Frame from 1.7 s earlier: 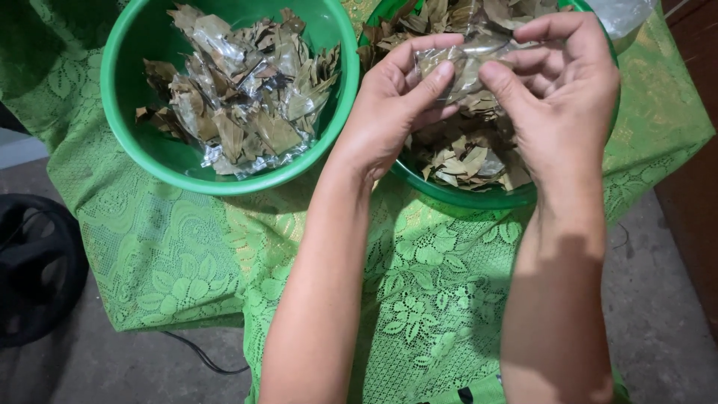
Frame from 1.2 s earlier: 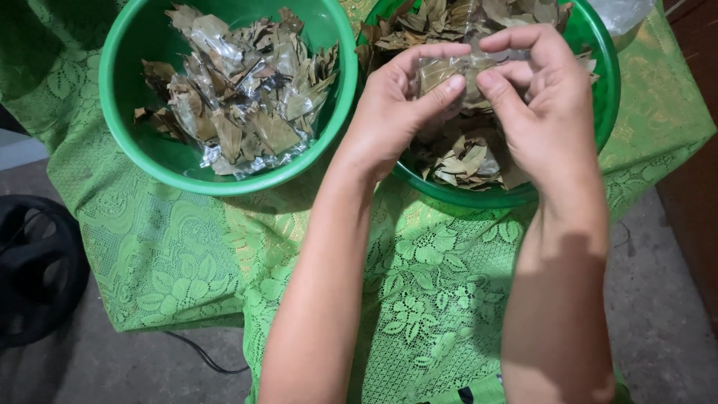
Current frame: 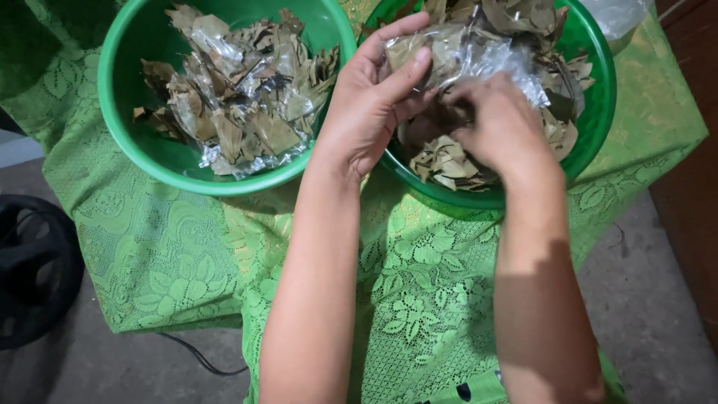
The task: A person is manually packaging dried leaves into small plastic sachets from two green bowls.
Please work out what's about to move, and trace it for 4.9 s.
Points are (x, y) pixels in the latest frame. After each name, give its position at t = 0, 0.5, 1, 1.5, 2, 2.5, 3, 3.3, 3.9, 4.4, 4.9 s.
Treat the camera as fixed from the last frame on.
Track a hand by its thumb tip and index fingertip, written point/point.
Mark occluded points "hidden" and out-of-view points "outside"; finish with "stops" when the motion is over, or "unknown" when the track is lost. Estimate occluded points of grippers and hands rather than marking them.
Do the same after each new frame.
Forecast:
clear plastic sachet of leaves: (432, 56) (426, 63) (431, 69) (441, 72) (449, 82) (446, 75) (404, 45) (404, 47) (423, 65) (430, 71) (437, 76)
dried olive leaf: hidden (480, 98) (516, 56) (489, 66) (474, 76) hidden hidden hidden hidden hidden hidden
broad dried leaf: hidden hidden hidden hidden hidden hidden hidden hidden (494, 64) (506, 74) (496, 78)
left hand: (430, 59)/(424, 21) (428, 65)/(422, 27) (432, 67)/(427, 33) (440, 73)/(434, 36) (451, 81)/(450, 44) (450, 79)/(448, 42) (405, 49)/(396, 16) (406, 51)/(397, 18) (426, 66)/(421, 32) (435, 71)/(430, 37) (440, 77)/(437, 41)
right hand: (458, 139)/(447, 95) (503, 88)/(500, 73) (544, 42)/(558, 30) (509, 59)/(520, 48) (496, 64)/(523, 55) (484, 78)/(500, 55) (482, 107)/(474, 86) (464, 120)/(463, 106) (521, 62)/(521, 50) (531, 59)/(531, 50) (519, 63)/(518, 56)

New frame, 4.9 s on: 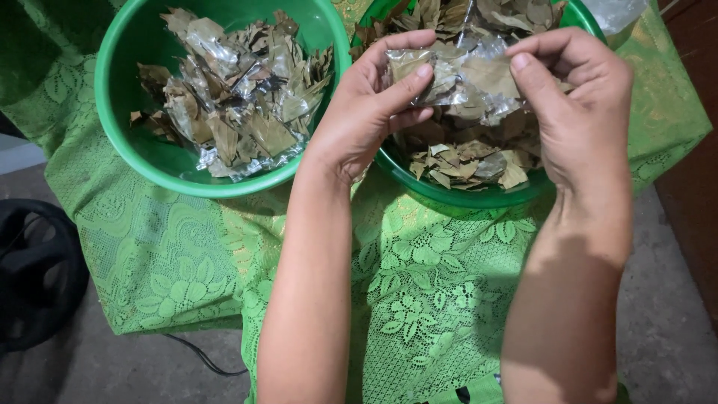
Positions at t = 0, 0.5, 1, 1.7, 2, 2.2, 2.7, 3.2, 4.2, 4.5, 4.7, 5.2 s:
clear plastic sachet of leaves: (432, 74) (435, 76) (442, 78) (442, 79) (436, 62) (444, 75) (367, 44) (270, 112) stops
clear plastic sachet: hidden hidden hidden hidden hidden hidden hidden (489, 74) (502, 94) (474, 97) (479, 96) (475, 78)
broad dried leaf: (491, 75) (487, 78) (468, 77) (459, 82) hidden hidden hidden hidden hidden hidden hidden hidden
left hand: (433, 75)/(431, 39) (435, 77)/(432, 40) (442, 77)/(439, 44) (446, 78)/(437, 42) (436, 64)/(422, 31) (456, 84)/(445, 57) (380, 36)/(364, 17) (210, 39)/(132, 5) (512, 82)/(509, 64) (472, 78)/(465, 81) (475, 103)/(462, 101) (457, 100)/(452, 75)
right hand: (514, 59)/(514, 52) (509, 61)/(508, 54) (494, 62)/(504, 49) (480, 65)/(496, 54) (470, 71)/(499, 43) (477, 65)/(491, 50) (552, 40)/(558, 26) (473, 100)/(506, 60) (502, 84)/(513, 65) (474, 120)/(476, 96) (492, 88)/(496, 62) (494, 68)/(501, 55)

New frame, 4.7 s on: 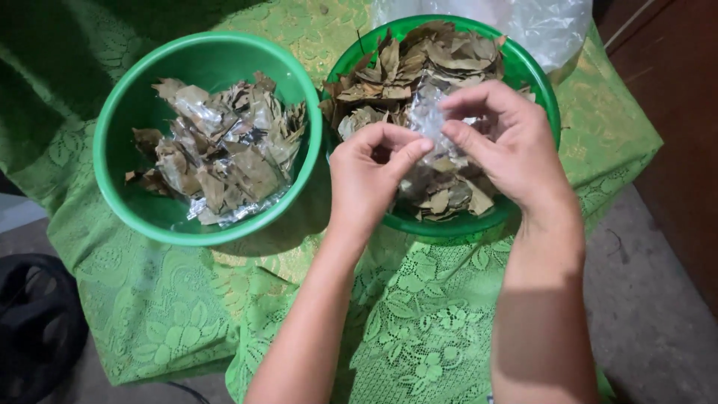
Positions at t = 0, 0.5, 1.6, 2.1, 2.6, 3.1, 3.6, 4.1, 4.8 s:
clear plastic sachet: (433, 137) (426, 123) (411, 151) (396, 145) (376, 144) (387, 148) (374, 141) (376, 145) (377, 149)
dried tan leaf: hidden hidden hidden hidden hidden hidden (398, 139) (413, 129) (389, 147)
left hand: (430, 144)/(419, 141) (412, 143)/(407, 120) (403, 141)/(400, 130) (385, 134)/(381, 128) (375, 129)/(368, 102) (380, 162)/(384, 134) (371, 153)/(365, 119) (371, 162)/(364, 125) (374, 167)/(370, 129)
right hand: (444, 129)/(444, 107) (441, 113)/(445, 103) (418, 124)/(440, 100) (402, 131)/(418, 124) (402, 129)/(397, 161) (410, 124)/(382, 144) (413, 177)/(405, 162) (435, 116)/(436, 99) (405, 144)/(414, 127)

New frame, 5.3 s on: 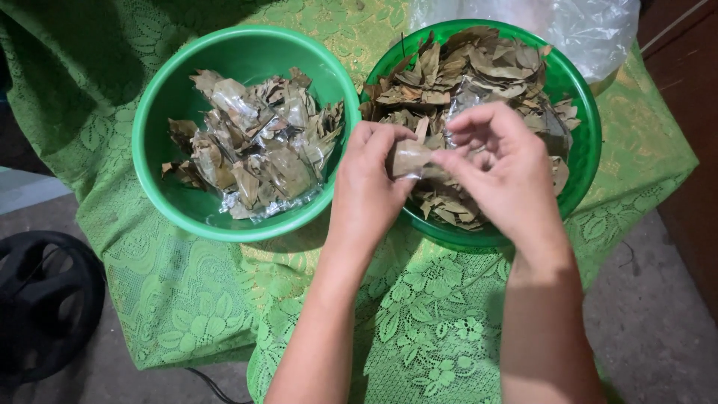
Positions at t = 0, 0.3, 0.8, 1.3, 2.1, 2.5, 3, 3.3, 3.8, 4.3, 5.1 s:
clear plastic sachet: (412, 159) (381, 145) (386, 147) (404, 156) (414, 162) (416, 160) (410, 153) (415, 156) (411, 159) stops
dried tan leaf: (411, 158) (379, 143) (383, 146) (399, 153) (408, 159) (409, 159) hidden hidden hidden hidden hidden
small bunch of dried leaves: hidden hidden (430, 143) (492, 113) (465, 142) (456, 139) (441, 138) (444, 142) (442, 150) (452, 152) (444, 159)
left hand: (410, 176)/(411, 139) (385, 159)/(381, 125) (396, 157)/(386, 126) (398, 166)/(399, 134) (402, 173)/(407, 143) (410, 173)/(411, 141) (408, 173)/(404, 135) (415, 176)/(412, 141) (415, 168)/(412, 137) (419, 166)/(411, 136) (411, 166)/(412, 138)
right hand: (441, 161)/(449, 131) (455, 159)/(455, 146) (434, 153)/(437, 127) (507, 121)/(520, 101) (485, 138)/(496, 101) (479, 132)/(495, 94) (461, 142)/(473, 118) (463, 154)/(464, 129) (470, 152)/(466, 139) (482, 153)/(478, 139) (469, 162)/(463, 147)

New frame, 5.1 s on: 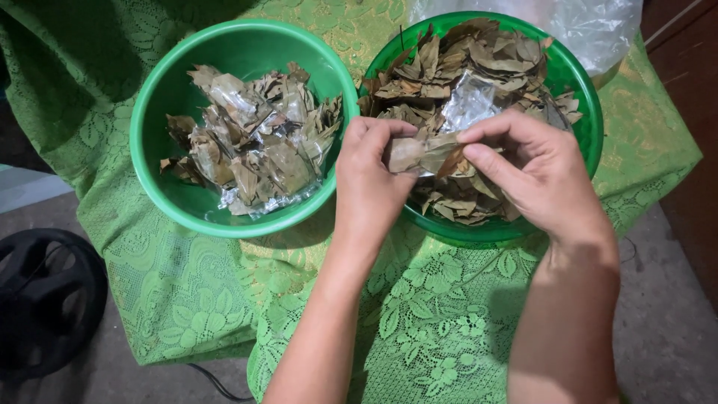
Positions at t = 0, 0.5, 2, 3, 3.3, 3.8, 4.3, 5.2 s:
clear plastic sachet: (411, 155) (408, 154) (404, 146) (421, 154) (423, 156) (418, 156) (422, 157) (429, 156)
pale green dried leaf: hidden hidden hidden (470, 149) (460, 154) (445, 154) (448, 154) hidden
left hand: (411, 161)/(412, 132) (410, 157)/(407, 130) (415, 153)/(403, 126) (413, 167)/(413, 132) (420, 171)/(419, 134) (417, 162)/(415, 136) (413, 169)/(419, 137) (438, 168)/(430, 128)
right hand: (469, 156)/(463, 141) (471, 157)/(466, 142) (494, 161)/(483, 148) (482, 139)/(484, 115) (460, 146)/(472, 129) (453, 157)/(455, 140) (463, 156)/(449, 134) (437, 151)/(461, 104)

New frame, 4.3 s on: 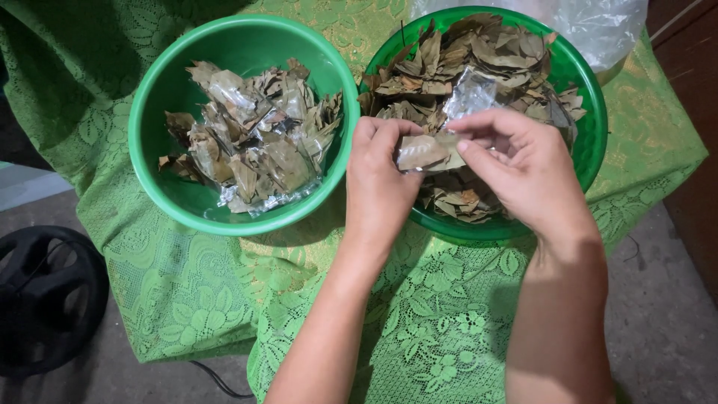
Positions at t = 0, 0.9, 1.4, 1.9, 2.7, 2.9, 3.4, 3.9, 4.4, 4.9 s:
clear plastic sachet: (422, 153) (429, 152) (453, 139) (449, 140) (416, 121) (419, 123) (428, 131) stops
dried leaf piece: hidden hidden hidden hidden hidden hidden (493, 100) (498, 92) (480, 108) (477, 122)
left hand: (413, 165)/(418, 132) (437, 164)/(430, 123) (432, 145)/(427, 119) (433, 144)/(428, 119) (407, 127)/(394, 102) (410, 127)/(398, 101) (421, 136)/(410, 103) stops
right hand: (463, 152)/(449, 129) (436, 147)/(461, 99) (480, 115)/(511, 83) (463, 131)/(485, 88) (464, 153)/(441, 138) (458, 154)/(449, 143) (504, 109)/(523, 87) (512, 103)/(531, 87) (492, 111)/(505, 98) (494, 128)/(502, 116)

